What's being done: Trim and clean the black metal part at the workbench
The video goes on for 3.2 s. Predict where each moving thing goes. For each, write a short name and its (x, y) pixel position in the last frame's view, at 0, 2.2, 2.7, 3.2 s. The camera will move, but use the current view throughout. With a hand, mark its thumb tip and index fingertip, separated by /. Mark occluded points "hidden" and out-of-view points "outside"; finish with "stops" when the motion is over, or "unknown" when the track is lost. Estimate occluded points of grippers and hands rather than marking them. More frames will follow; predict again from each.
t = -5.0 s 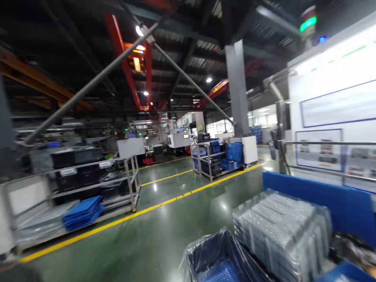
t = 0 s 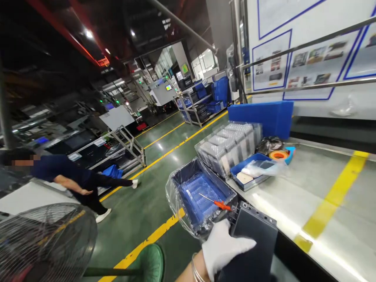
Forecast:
black rectangular housing part: (251, 244) (219, 216) (222, 218) (238, 237)
left hand: (254, 243)/(247, 230) (200, 195)/(213, 202) (201, 195)/(216, 198) (224, 214)/(235, 214)

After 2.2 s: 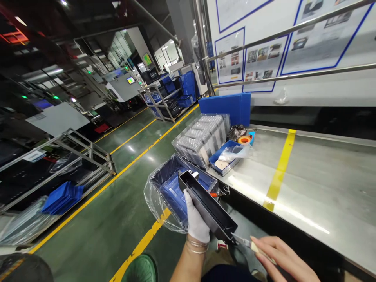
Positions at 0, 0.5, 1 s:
black rectangular housing part: (208, 207) (210, 208) (227, 220)
left hand: (186, 191)/(200, 195) (187, 191)/(202, 190) (212, 204)/(221, 200)

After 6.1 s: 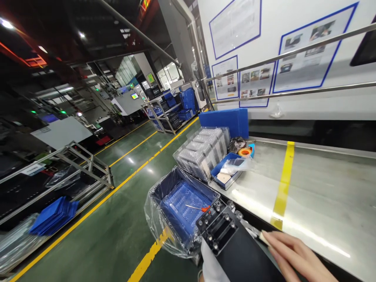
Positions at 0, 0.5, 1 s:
trimming knife with pale handle: hidden (254, 233) (264, 231)

